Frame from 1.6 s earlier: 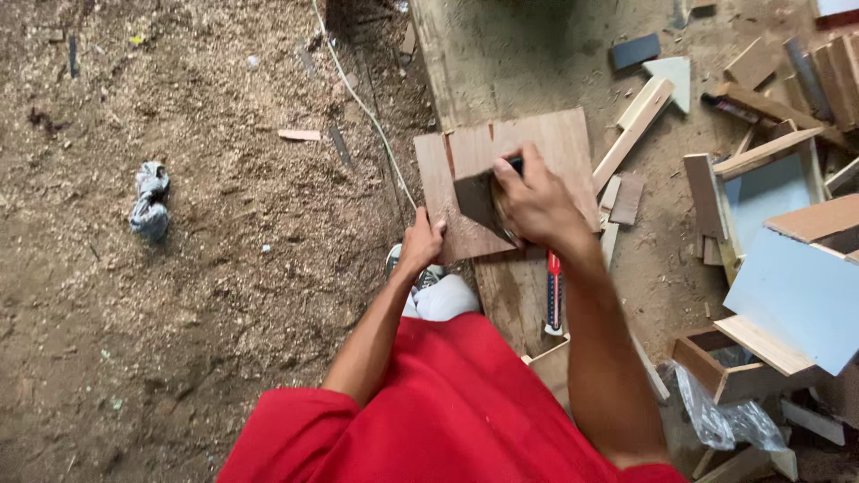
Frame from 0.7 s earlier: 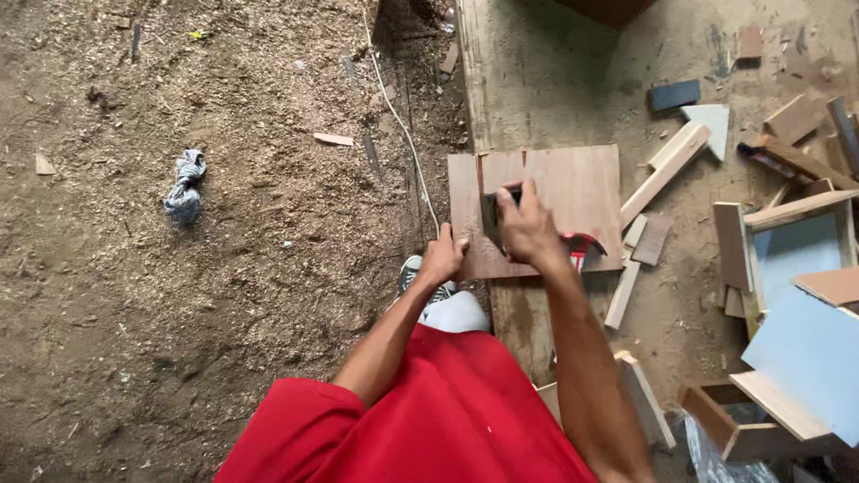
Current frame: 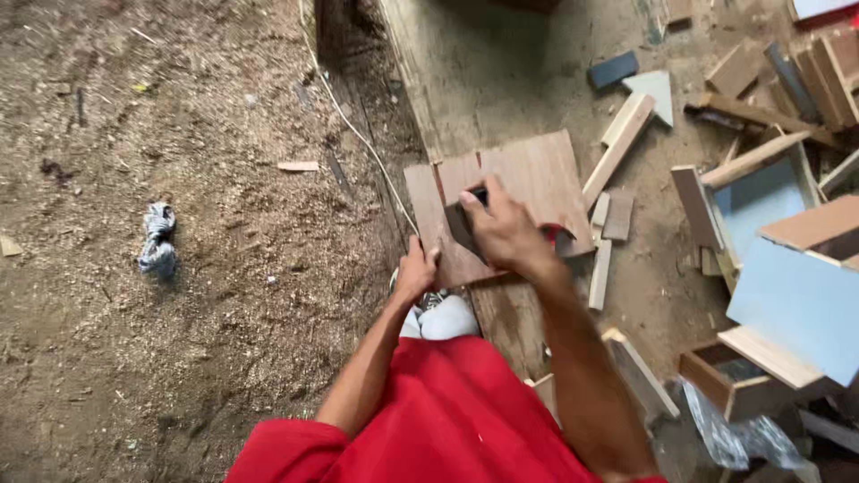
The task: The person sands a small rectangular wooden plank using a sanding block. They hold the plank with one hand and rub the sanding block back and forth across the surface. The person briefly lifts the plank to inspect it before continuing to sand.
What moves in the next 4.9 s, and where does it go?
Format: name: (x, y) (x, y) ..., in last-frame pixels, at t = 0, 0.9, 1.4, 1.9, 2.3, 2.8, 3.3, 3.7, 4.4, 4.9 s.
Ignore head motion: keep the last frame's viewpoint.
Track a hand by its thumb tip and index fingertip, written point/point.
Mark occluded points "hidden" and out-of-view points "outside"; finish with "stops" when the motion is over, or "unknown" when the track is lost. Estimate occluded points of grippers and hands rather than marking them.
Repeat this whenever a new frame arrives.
right hand: (465, 190)/(471, 186) (476, 191)/(485, 192) (496, 196)/(504, 201) (489, 196)/(497, 200) (449, 195)/(458, 189) (451, 181)/(460, 178) (453, 195)/(464, 195) (471, 199)/(480, 195) (502, 197)/(507, 201) (457, 201)/(468, 184)

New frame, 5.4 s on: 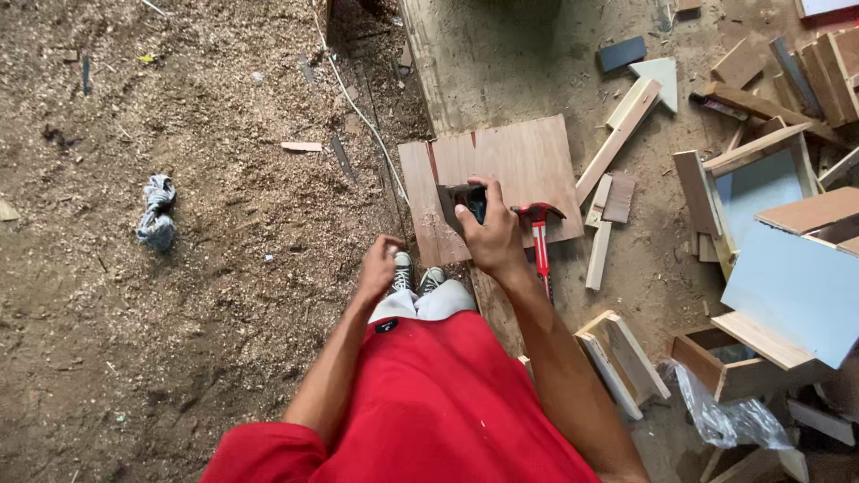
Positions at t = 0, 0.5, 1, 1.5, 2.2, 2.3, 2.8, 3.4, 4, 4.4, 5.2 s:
hand saw with black handle: (460, 204) (460, 209) (466, 203) (459, 196) (458, 189) (465, 194) (460, 191) (457, 187) (454, 190) (461, 193) (461, 190)
left hand: (391, 253)/(399, 246) (405, 256)/(412, 259) (428, 236)/(422, 233) (433, 232)/(425, 227) (433, 234)/(422, 232) (432, 235)/(423, 231) (434, 235)/(423, 232) (435, 239)/(426, 237) (433, 237)/(428, 238) (439, 238)/(431, 240) (437, 204)/(424, 181)
right hand: (461, 208)/(475, 180) (462, 211)/(475, 183) (475, 191)/(481, 168) (460, 185)/(470, 174) (459, 177)/(467, 167) (472, 170)/(480, 161) (459, 174)/(467, 164) (453, 170)/(462, 162) (452, 182)/(460, 174) (465, 180)/(472, 171) (465, 176)/(470, 169)

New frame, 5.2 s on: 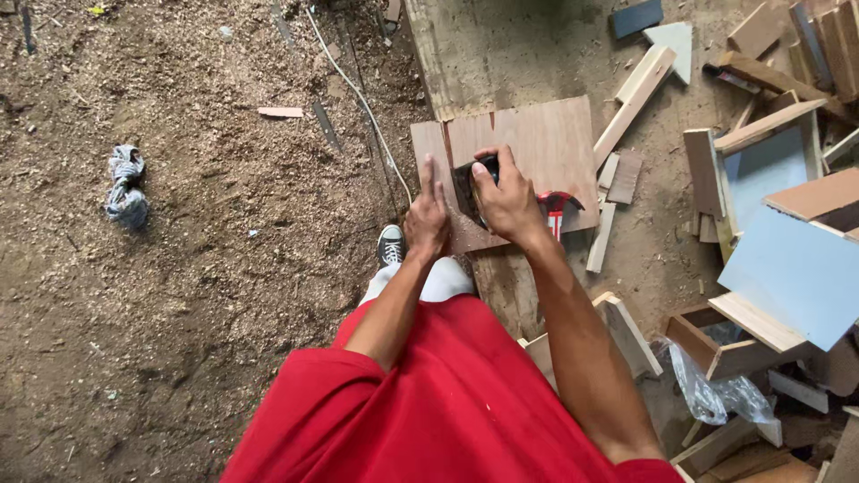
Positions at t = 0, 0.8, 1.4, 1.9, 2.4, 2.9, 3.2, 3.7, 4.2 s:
hand saw with black handle: (471, 178) (477, 191) (486, 197) (472, 185) (468, 186) (466, 180) (494, 199) (494, 199) (475, 209)
right hand: (477, 163)/(481, 154) (486, 156)/(491, 151) (496, 169)/(505, 158) (469, 161)/(479, 148) (469, 164)/(477, 153) (459, 170)/(468, 160) (525, 196)/(527, 190) (516, 182)/(521, 175) (476, 189)/(482, 176)

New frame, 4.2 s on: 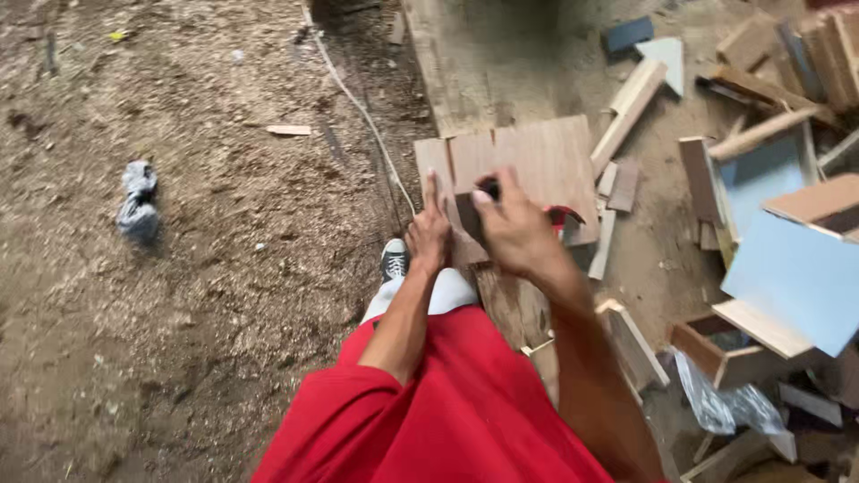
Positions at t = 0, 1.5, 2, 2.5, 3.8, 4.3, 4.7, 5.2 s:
hand saw with black handle: (476, 204) (467, 187) (472, 192) (480, 202) (471, 190) (480, 161) (454, 141) (476, 166)
rectangular plywood board: (507, 190) (503, 180) (508, 179) (508, 185) (508, 186) (515, 181) (493, 145) (510, 165)
left hand: (446, 190)/(430, 162) (441, 187)/(425, 162) (445, 188)/(429, 161) (446, 188)/(430, 162) (444, 190)/(431, 164) (447, 204)/(417, 174) (430, 185)/(428, 183) (441, 185)/(429, 191)
right hand: (476, 184)/(482, 172) (463, 181)/(469, 170) (470, 188)/(480, 175) (479, 188)/(486, 176) (478, 176)/(483, 168) (475, 156)/(478, 148) (452, 140)/(453, 131) (476, 144)/(489, 133)

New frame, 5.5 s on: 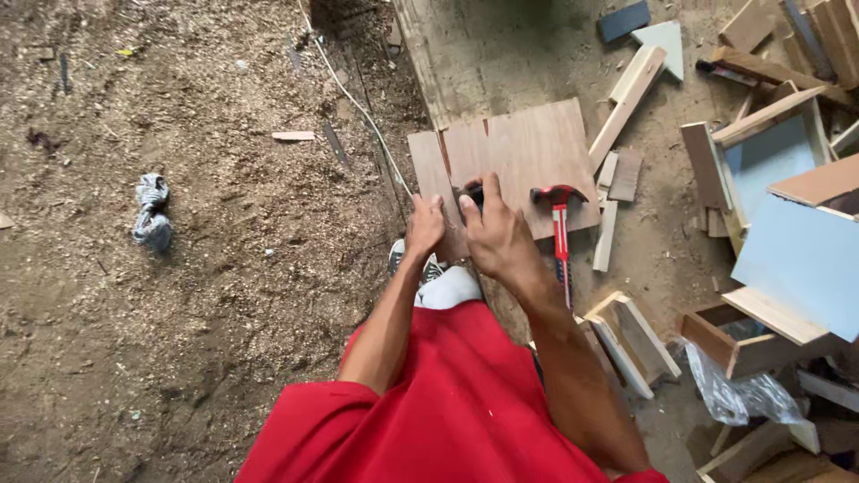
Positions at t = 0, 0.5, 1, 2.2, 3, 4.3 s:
hand saw with black handle: (467, 197) (467, 194) (464, 185) (489, 211) (465, 201) (471, 207)
left hand: (438, 193)/(422, 194) (435, 197)/(421, 190) (436, 198)/(419, 198) (437, 197)/(421, 192) (434, 207)/(435, 196) (440, 203)/(441, 190)
right hand: (468, 196)/(481, 182) (467, 178)/(475, 169) (462, 173)/(470, 166) (514, 191)/(514, 187) (463, 198)/(471, 189) (481, 200)/(490, 189)

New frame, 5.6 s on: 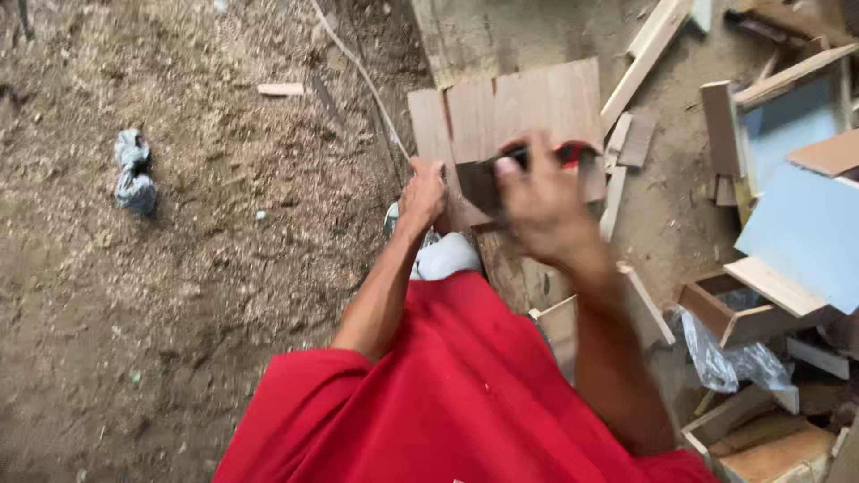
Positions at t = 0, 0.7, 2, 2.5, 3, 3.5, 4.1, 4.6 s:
hand saw with black handle: (487, 181) (480, 179) (477, 168) (478, 178) (496, 198) (491, 189) (481, 181) (482, 175)
right hand: (502, 182)/(509, 162) (492, 172)/(499, 156) (481, 168)/(490, 154) (500, 167)/(502, 157) (521, 180)/(528, 168) (508, 171)/(518, 153) (490, 161)/(496, 146) (488, 166)/(496, 153)

